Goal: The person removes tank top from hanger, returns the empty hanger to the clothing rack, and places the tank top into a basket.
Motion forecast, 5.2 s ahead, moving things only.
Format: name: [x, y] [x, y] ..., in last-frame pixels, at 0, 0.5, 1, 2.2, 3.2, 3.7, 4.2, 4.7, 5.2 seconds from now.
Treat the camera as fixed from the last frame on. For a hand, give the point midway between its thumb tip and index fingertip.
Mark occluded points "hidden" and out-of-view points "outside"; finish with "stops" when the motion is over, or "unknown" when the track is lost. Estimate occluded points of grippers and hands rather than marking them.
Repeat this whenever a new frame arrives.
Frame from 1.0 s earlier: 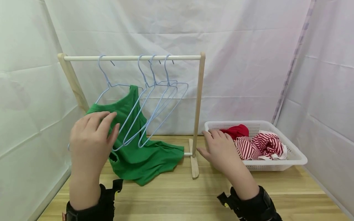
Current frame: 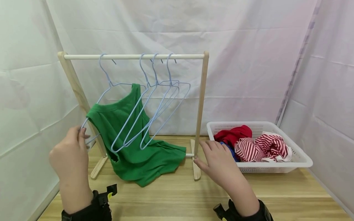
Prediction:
green tank top: [131, 139] [132, 138] [139, 134] [139, 132] [139, 139] [141, 144] [143, 148] [147, 153] [148, 154]
light blue wire hanger: [110, 102] [113, 101] [123, 99] [120, 98] [125, 109] [130, 117] [138, 126] [144, 134] [146, 135]
left hand: [79, 128] [82, 128] [96, 126] [82, 128] [83, 133] [90, 136] [98, 142] [104, 144] [106, 145]
right hand: [197, 152] [197, 152] [196, 154] [195, 154] [197, 152] [199, 152] [200, 150] [198, 145] [193, 142]

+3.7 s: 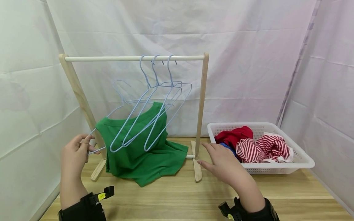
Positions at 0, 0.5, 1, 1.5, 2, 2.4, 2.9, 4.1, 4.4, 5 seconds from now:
green tank top: [141, 145] [144, 150] [147, 154] [148, 155] [151, 158] [154, 160] [156, 160] [159, 162] [161, 162] [162, 163]
light blue wire hanger: [131, 118] [138, 127] [145, 135] [146, 136] [150, 140] [156, 146] [160, 148] [166, 152] [170, 151] [171, 152]
left hand: [90, 137] [98, 144] [104, 145] [106, 147] [109, 147] [114, 148] [117, 151] [122, 154] [122, 156] [125, 155]
right hand: [200, 153] [201, 152] [199, 147] [194, 143] [193, 145] [193, 150] [194, 156] [199, 162] [203, 156] [209, 153]

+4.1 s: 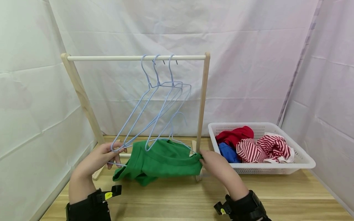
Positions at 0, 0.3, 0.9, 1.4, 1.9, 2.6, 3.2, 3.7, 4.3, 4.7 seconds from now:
green tank top: [159, 161] [162, 161] [163, 163] [168, 166] [170, 168] [172, 171] [178, 172] stops
light blue wire hanger: [167, 151] [171, 150] [172, 151] [178, 152] [178, 155] [192, 160] [198, 164] [204, 160] [215, 157] [215, 156]
left hand: [123, 153] [123, 155] [126, 154] [135, 152] [149, 157] [162, 162] [170, 166] [168, 165] [161, 161] [156, 159]
right hand: [199, 161] [204, 156] [209, 152] [218, 152] [221, 155] [205, 154] [196, 156] [201, 152] [219, 152] [221, 150]

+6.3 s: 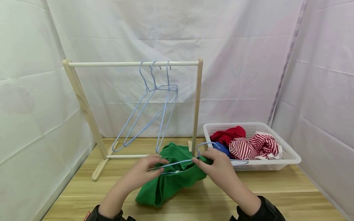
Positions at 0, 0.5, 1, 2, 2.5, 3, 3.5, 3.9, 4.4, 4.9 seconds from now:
light blue wire hanger: [194, 165] [191, 164] [187, 163] [173, 161] [167, 161] [164, 161] [159, 157] [152, 153] [155, 155] [158, 162]
left hand: [166, 168] [174, 166] [170, 163] [155, 160] [149, 159] [146, 158] [141, 153] [133, 151] [136, 153] [139, 156]
right hand: [194, 162] [190, 159] [192, 157] [204, 158] [210, 158] [215, 158] [212, 154] [210, 153] [205, 151] [206, 162]

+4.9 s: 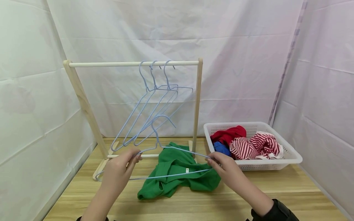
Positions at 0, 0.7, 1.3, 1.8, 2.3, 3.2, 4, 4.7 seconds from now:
light blue wire hanger: [159, 161] [165, 162] [170, 160] [172, 159] [169, 157] [140, 126] [98, 114] [88, 119]
left hand: [139, 156] [136, 164] [124, 169] [116, 172] [105, 172] [82, 160] [63, 159] [55, 168]
right hand: [207, 161] [216, 159] [220, 158] [222, 157] [221, 155] [218, 169] [215, 173] [212, 172]

